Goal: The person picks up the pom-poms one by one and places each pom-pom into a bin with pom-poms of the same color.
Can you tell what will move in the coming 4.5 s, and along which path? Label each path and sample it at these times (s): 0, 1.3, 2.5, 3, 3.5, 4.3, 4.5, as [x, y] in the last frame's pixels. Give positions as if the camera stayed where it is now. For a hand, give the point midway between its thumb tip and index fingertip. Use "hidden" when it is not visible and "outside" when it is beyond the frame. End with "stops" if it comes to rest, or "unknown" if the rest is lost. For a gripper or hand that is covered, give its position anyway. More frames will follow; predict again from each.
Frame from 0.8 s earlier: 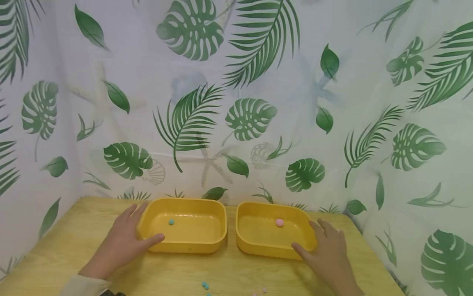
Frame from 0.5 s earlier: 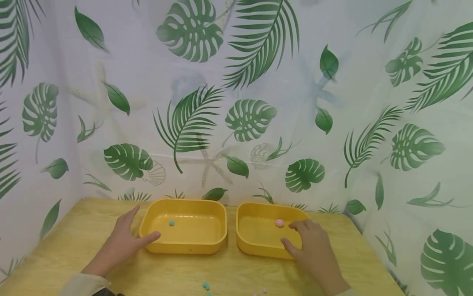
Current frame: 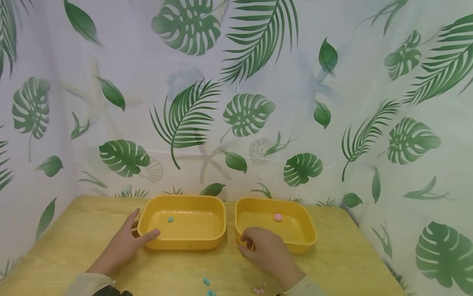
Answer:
left hand: [162, 212] [169, 216] stops
right hand: [248, 239] [218, 273] [217, 272] [220, 269] [228, 251] [235, 237] [238, 232]

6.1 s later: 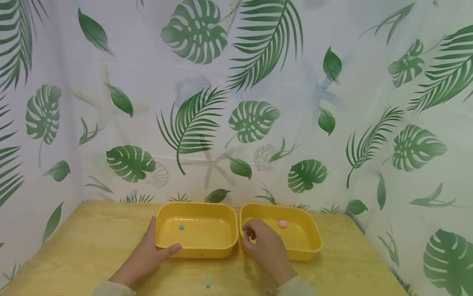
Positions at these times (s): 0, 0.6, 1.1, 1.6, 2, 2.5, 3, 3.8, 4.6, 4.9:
right hand: [252, 227] [244, 218] [235, 219] [231, 222] [229, 220] [228, 222] [232, 217] [244, 235] [238, 249] [228, 263]

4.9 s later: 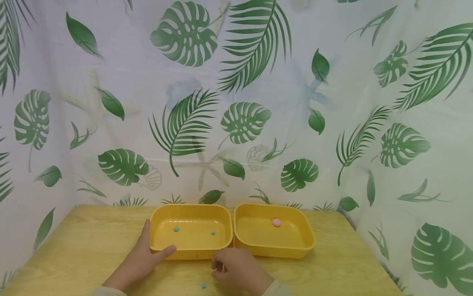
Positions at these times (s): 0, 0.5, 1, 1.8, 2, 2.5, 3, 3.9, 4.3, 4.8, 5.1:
right hand: [222, 263] [213, 276] [213, 279] [221, 271] [220, 269] [221, 263] [225, 260] [236, 241] [243, 235] [247, 232] [250, 230]

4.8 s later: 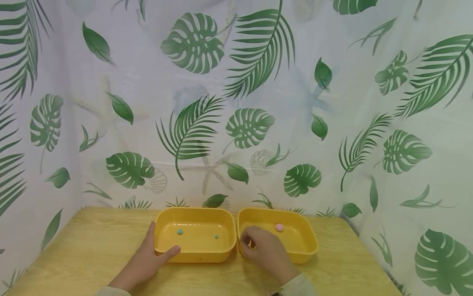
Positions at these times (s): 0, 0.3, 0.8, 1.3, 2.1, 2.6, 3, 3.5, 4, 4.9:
right hand: [250, 236] [253, 234] [251, 220] [241, 209] [230, 213] [232, 219] [231, 219] [236, 215] [244, 227] [247, 246]

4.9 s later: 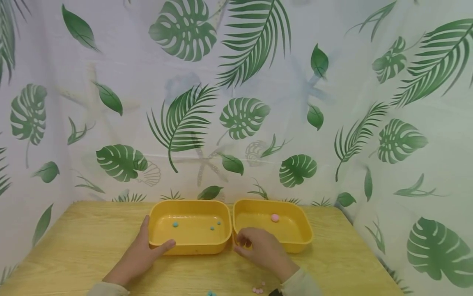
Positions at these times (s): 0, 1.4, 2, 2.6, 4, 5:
right hand: [243, 238] [244, 246] [243, 249] [230, 273] [226, 273] [236, 255]

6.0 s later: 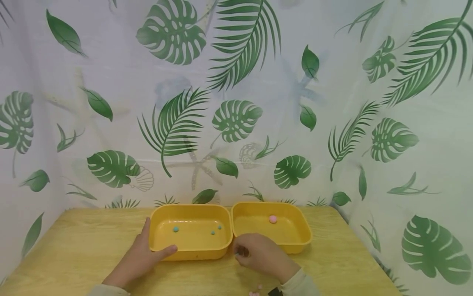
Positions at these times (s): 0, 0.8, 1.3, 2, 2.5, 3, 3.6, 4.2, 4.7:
right hand: [242, 247] [250, 226] [239, 208] [227, 207] [227, 208] [227, 210] [227, 207] [230, 238] [228, 250]

